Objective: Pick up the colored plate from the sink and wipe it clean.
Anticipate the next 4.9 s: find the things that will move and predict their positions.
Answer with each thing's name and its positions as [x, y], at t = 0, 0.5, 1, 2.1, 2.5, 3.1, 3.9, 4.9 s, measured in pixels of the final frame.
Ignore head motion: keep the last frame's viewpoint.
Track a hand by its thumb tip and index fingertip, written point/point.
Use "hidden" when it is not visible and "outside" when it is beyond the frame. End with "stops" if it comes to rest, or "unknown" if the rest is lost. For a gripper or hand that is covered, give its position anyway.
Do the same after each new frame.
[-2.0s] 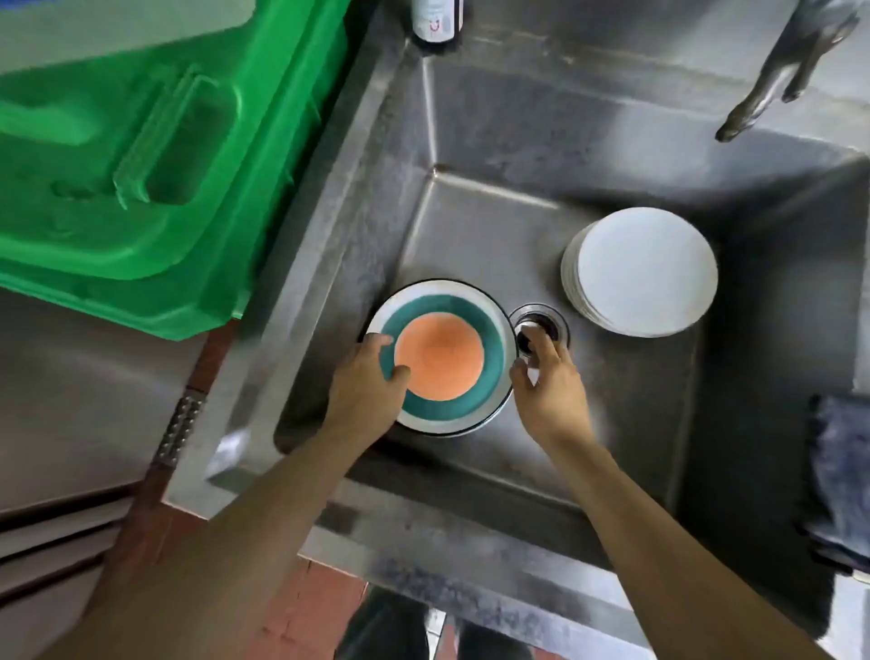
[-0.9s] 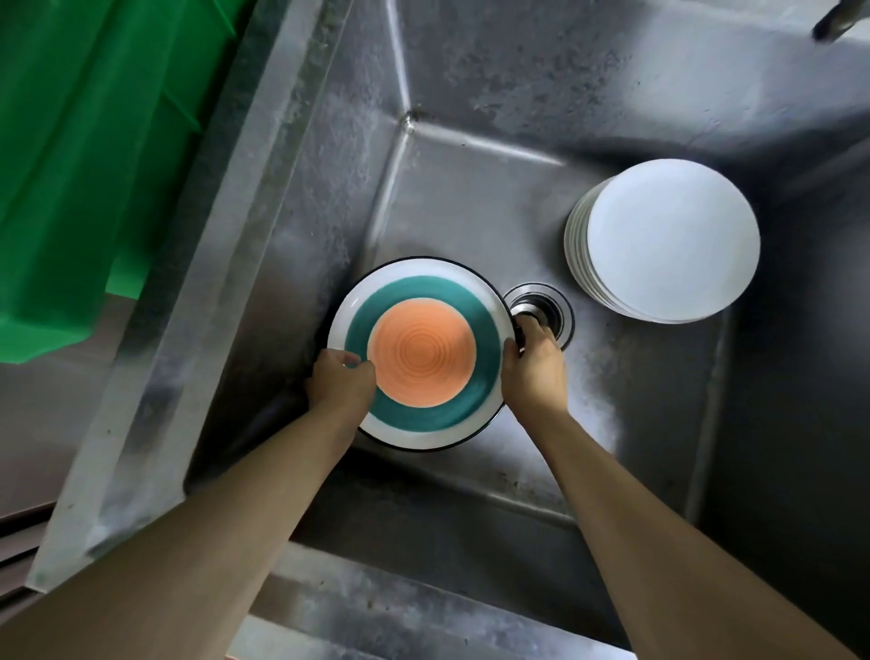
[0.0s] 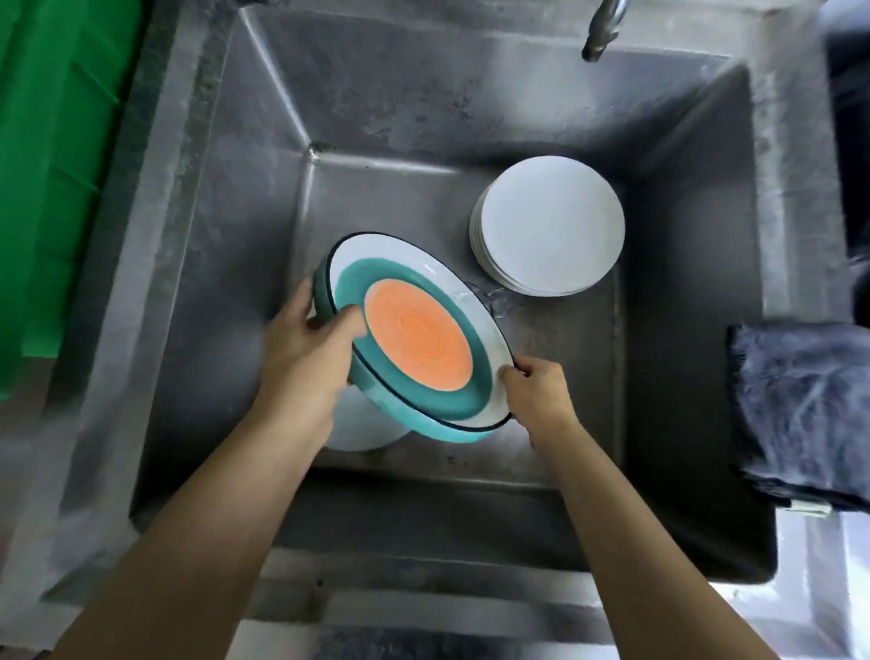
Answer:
teal and orange plate: [416, 337] [448, 340] [442, 365] [505, 332] [607, 358] [690, 359] hidden hidden
gray cloth with yellow stripe: [805, 412] [805, 412] [805, 412] [805, 412] [814, 406] outside outside [685, 476]
left hand: [363, 316]/[361, 273] [397, 285]/[404, 276] [367, 333]/[381, 316] [399, 245]/[406, 327] [504, 242]/[475, 331] [603, 163]/[494, 313] unknown
right hand: [512, 376]/[496, 384] [534, 399]/[526, 406] [544, 395]/[541, 398] [622, 385]/[606, 385] [743, 394]/[836, 339] outside outside outside/[558, 545]

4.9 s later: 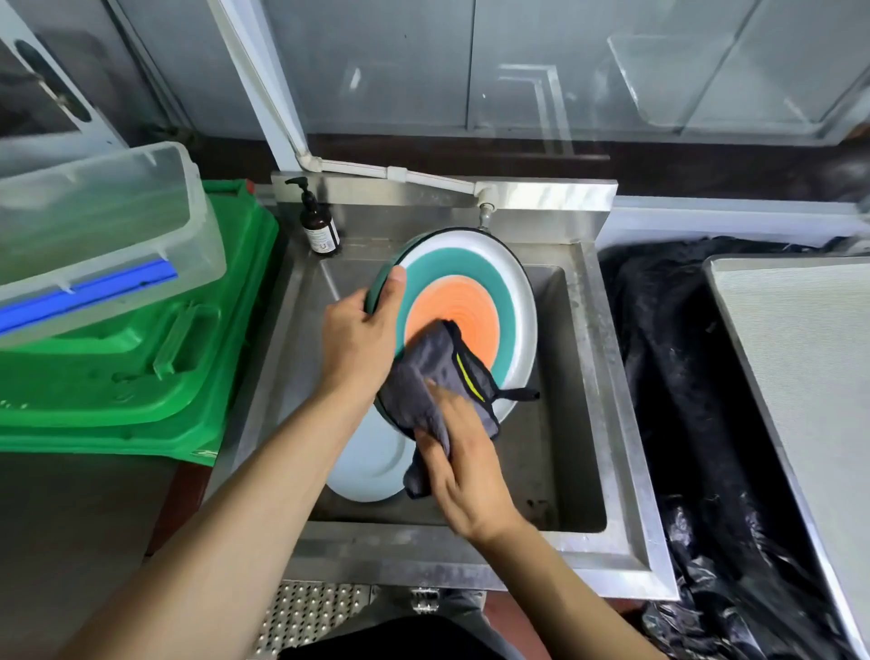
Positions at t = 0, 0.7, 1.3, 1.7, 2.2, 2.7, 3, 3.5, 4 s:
teal and orange plate: [453, 331] [440, 350] [457, 364] [454, 358] [448, 345] [441, 322] [439, 322] [442, 341] [439, 354]
gray cloth with yellow stripe: [438, 388] [507, 335] [487, 307] [467, 316] [451, 325] [436, 387] [479, 398] [513, 313] [552, 249]
left hand: [396, 267]/[382, 325] [385, 278]/[374, 335] [406, 282]/[399, 337] [406, 279]/[397, 334] [398, 269]/[388, 326] [384, 253]/[367, 313] [383, 249]/[359, 309] [390, 264]/[360, 322] [394, 273]/[361, 331]
right hand: [430, 428]/[416, 399] [496, 361]/[507, 325] [436, 323]/[460, 272] [424, 338]/[445, 284] [432, 353]/[449, 301] [416, 433]/[407, 386] [462, 426]/[462, 385] [495, 334]/[512, 292] [548, 254]/[532, 234]

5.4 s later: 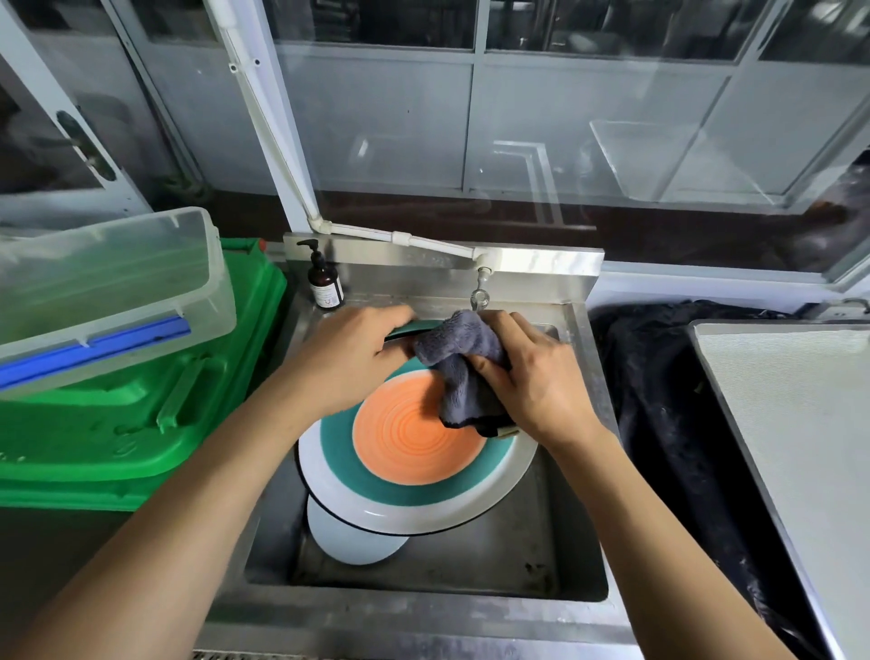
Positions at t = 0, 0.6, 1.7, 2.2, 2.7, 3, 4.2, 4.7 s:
teal and orange plate: [417, 427] [435, 394] [444, 388] [435, 420] [441, 412] [444, 400] [443, 395] [429, 431]
gray cloth with yellow stripe: [469, 367] [523, 362] [532, 355] [482, 364] [518, 362] [529, 366] [533, 364] [487, 367]
left hand: [412, 341]/[413, 336] [379, 318]/[377, 332] [384, 307]/[382, 335] [419, 342]/[426, 315] [414, 320]/[389, 345] [380, 325]/[357, 369] [373, 323]/[365, 360] [418, 336]/[406, 331]
right hand: [470, 347]/[480, 324] [531, 341]/[536, 341] [548, 333]/[552, 333] [491, 346]/[498, 320] [524, 338]/[533, 333] [537, 338]/[544, 334] [546, 333]/[545, 331] [488, 350]/[495, 319]

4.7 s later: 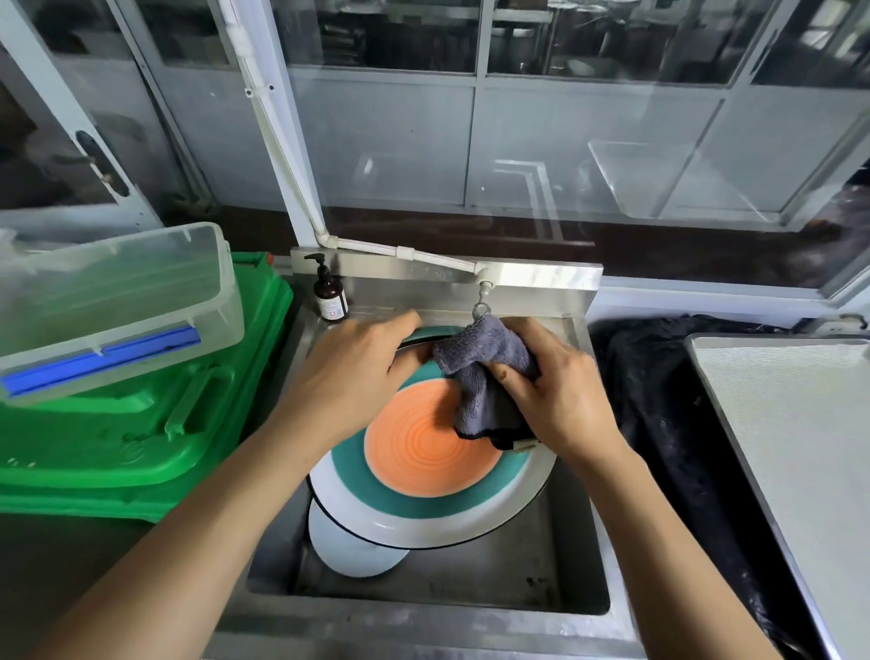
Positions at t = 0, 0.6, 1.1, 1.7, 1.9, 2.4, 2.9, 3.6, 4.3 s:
teal and orange plate: [432, 437] [442, 393] [413, 436] [419, 400] [433, 389] [424, 387] [427, 392] [447, 424] [439, 410]
gray cloth with yellow stripe: [488, 376] [535, 378] [491, 391] [517, 387] [518, 381] [464, 421] [513, 421] [518, 355] [441, 343]
left hand: [422, 345]/[411, 341] [370, 318]/[368, 343] [417, 329]/[371, 347] [368, 305]/[342, 350] [375, 302]/[349, 341] [418, 347]/[407, 350] [396, 380]/[399, 361] [414, 431]/[414, 392] [416, 411]/[420, 384]
right hand: [489, 359]/[496, 329] [548, 349]/[547, 350] [499, 370]/[508, 361] [505, 367]/[512, 354] [511, 363]/[518, 348] [485, 421]/[474, 379] [543, 388]/[543, 378] [513, 363]/[516, 333] [445, 363]/[438, 320]

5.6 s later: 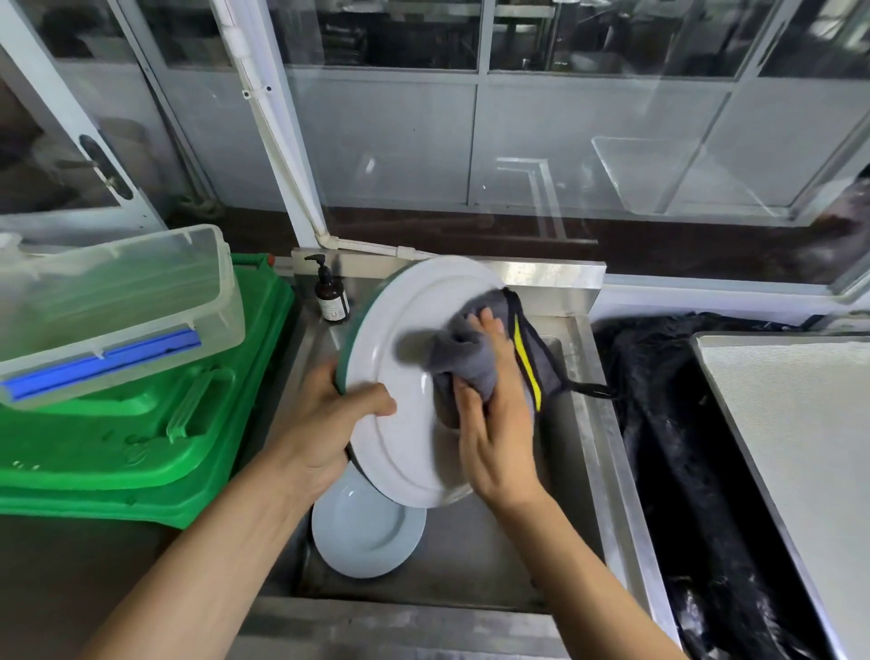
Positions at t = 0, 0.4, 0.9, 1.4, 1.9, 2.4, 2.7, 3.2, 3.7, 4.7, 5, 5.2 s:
teal and orange plate: [430, 381] [431, 411] [435, 404] [432, 392] [430, 360] [444, 394] [444, 398] [444, 403] [477, 390] [576, 442] [539, 464] [520, 476]
gray cloth with yellow stripe: [492, 359] [476, 340] [494, 336] [438, 386] [422, 449] [502, 334] [446, 343] [467, 357] [504, 434] [636, 528] stops
left hand: [396, 416]/[404, 368] [398, 442]/[403, 404] [400, 436]/[404, 398] [398, 410]/[402, 364] [386, 388]/[389, 351] [406, 427]/[412, 387] [402, 409]/[408, 380] [401, 422]/[405, 383] [434, 405]/[436, 377] [523, 495]/[536, 464] [505, 538]/[560, 486] [491, 552]/[557, 507]
right hand: [460, 373]/[474, 317] [454, 341]/[487, 288] [467, 340]/[485, 298] [422, 402]/[432, 340] [412, 475]/[428, 407] [519, 323]/[508, 313] [427, 364]/[432, 304] [457, 356]/[471, 305] [515, 426]/[505, 446] [614, 467]/[608, 465] [588, 412]/[597, 453] [595, 474]/[606, 488]

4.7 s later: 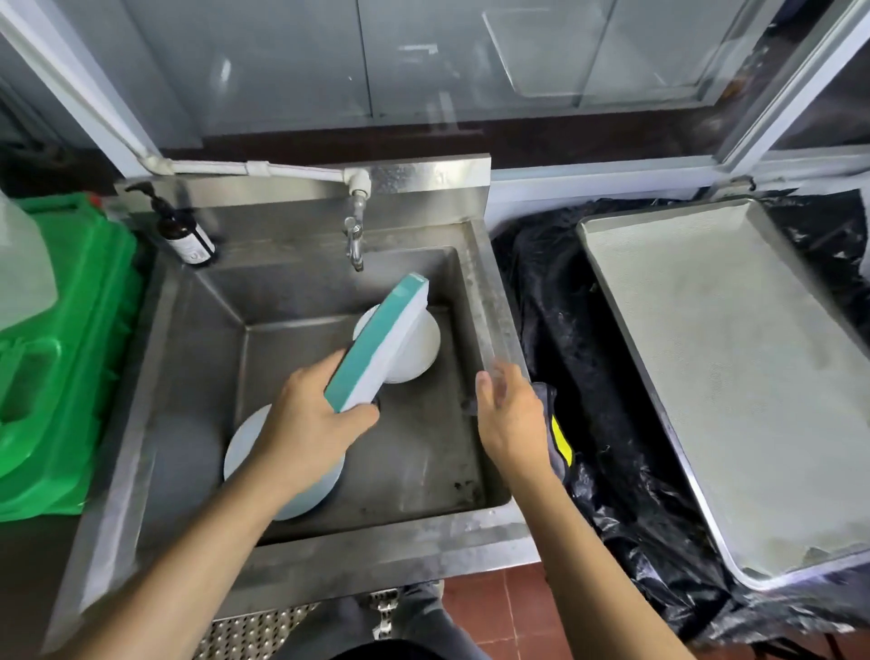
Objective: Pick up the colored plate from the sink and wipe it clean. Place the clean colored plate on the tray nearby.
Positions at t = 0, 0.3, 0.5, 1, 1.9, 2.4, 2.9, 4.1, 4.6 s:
teal and orange plate: [377, 346] [363, 376] [367, 392] [386, 387] [610, 419] [729, 450] [745, 450] [765, 447] [765, 447]
left hand: [366, 414]/[376, 378] [364, 459]/[414, 395] [353, 476]/[414, 418] [299, 370]/[282, 329] [578, 366]/[564, 343] [754, 401]/[720, 384] [771, 420]/[731, 403] [578, 402]/[601, 381] [351, 433]/[370, 410]
right hand: [484, 366]/[484, 366] [439, 313]/[456, 356] [463, 377]/[470, 389] [480, 384]/[490, 411] [780, 444]/[755, 455] outside outside [654, 387]/[639, 363] [429, 406]/[413, 383]

